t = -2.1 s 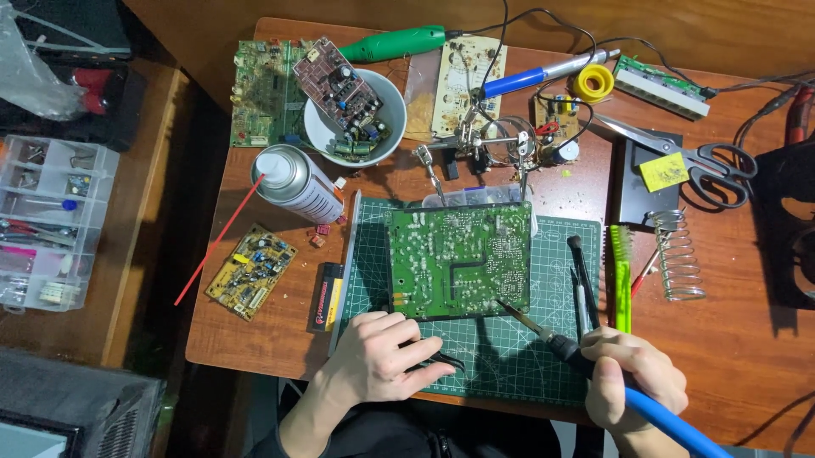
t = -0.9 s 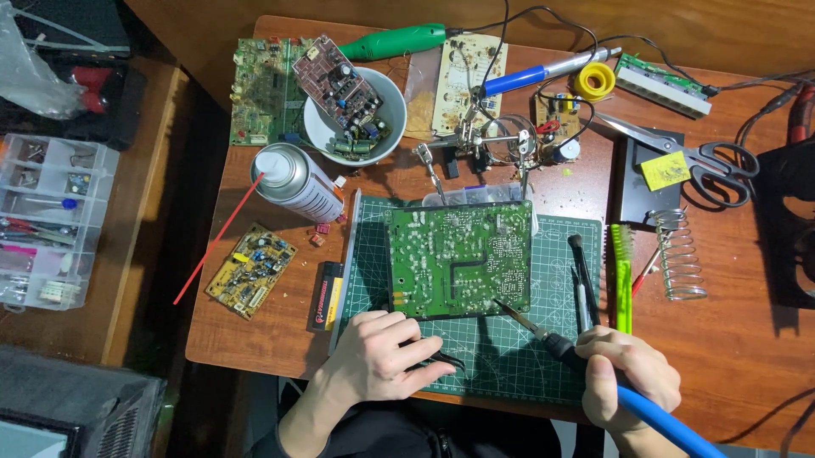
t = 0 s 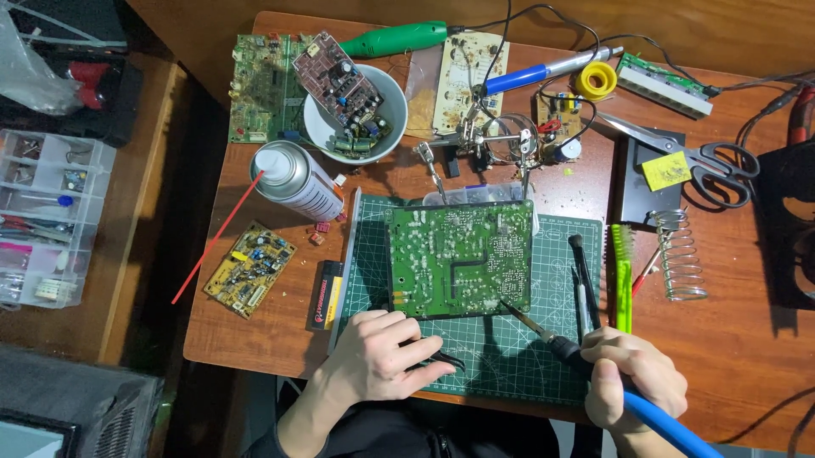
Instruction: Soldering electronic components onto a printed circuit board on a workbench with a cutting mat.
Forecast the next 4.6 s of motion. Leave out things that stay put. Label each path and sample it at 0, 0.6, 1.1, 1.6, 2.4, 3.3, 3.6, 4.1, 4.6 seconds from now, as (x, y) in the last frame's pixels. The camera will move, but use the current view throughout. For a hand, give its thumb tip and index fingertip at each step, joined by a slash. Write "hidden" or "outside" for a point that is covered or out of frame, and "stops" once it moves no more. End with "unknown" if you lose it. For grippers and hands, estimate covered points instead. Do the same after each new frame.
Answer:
blue-handled soldering iron with black collar: (583, 363) (593, 372) (598, 383) (579, 375) (572, 384) (519, 380) (548, 387) (578, 370) (572, 368)
black curved tweezers: (434, 356) (436, 357) (427, 344) (417, 347) (354, 326) (368, 329) (371, 328) (422, 353) (425, 352)
left hand: (456, 365)/(430, 348) (454, 369)/(434, 350) (440, 348)/(437, 335) (429, 349)/(422, 341) (367, 321)/(366, 313) (387, 330)/(380, 320) (388, 328)/(379, 319) (444, 353)/(430, 347) (447, 353)/(430, 348)
right hand: (606, 359)/(589, 357) (620, 371)/(602, 369) (632, 389)/(605, 377) (599, 381)/(583, 379) (590, 389)/(575, 389) (521, 390)/(518, 385) (559, 392)/(547, 392) (597, 372)/(588, 370) (591, 373)/(578, 374)

